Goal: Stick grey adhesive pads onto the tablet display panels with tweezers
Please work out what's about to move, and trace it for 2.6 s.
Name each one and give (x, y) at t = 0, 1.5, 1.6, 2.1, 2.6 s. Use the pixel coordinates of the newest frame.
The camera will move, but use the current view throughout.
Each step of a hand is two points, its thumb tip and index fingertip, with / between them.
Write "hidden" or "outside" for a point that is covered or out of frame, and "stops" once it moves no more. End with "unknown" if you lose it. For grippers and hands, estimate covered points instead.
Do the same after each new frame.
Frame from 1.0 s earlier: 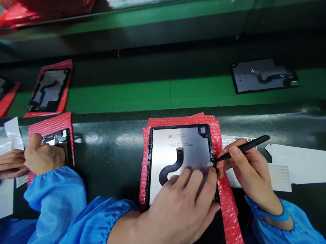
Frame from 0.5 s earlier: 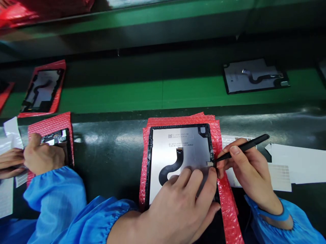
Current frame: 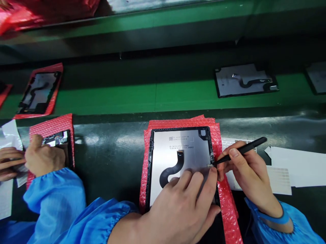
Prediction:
black tweezers: (240, 150) (261, 171) (260, 171) (283, 176) (161, 147)
left hand: (217, 205)/(215, 172) (213, 194)/(214, 164) (212, 194)/(214, 164) (217, 238)/(208, 183) (188, 219)/(189, 183)
right hand: (228, 150)/(223, 156) (246, 170)/(244, 172) (247, 169)/(245, 172) (260, 170)/(251, 174) (149, 148)/(159, 156)

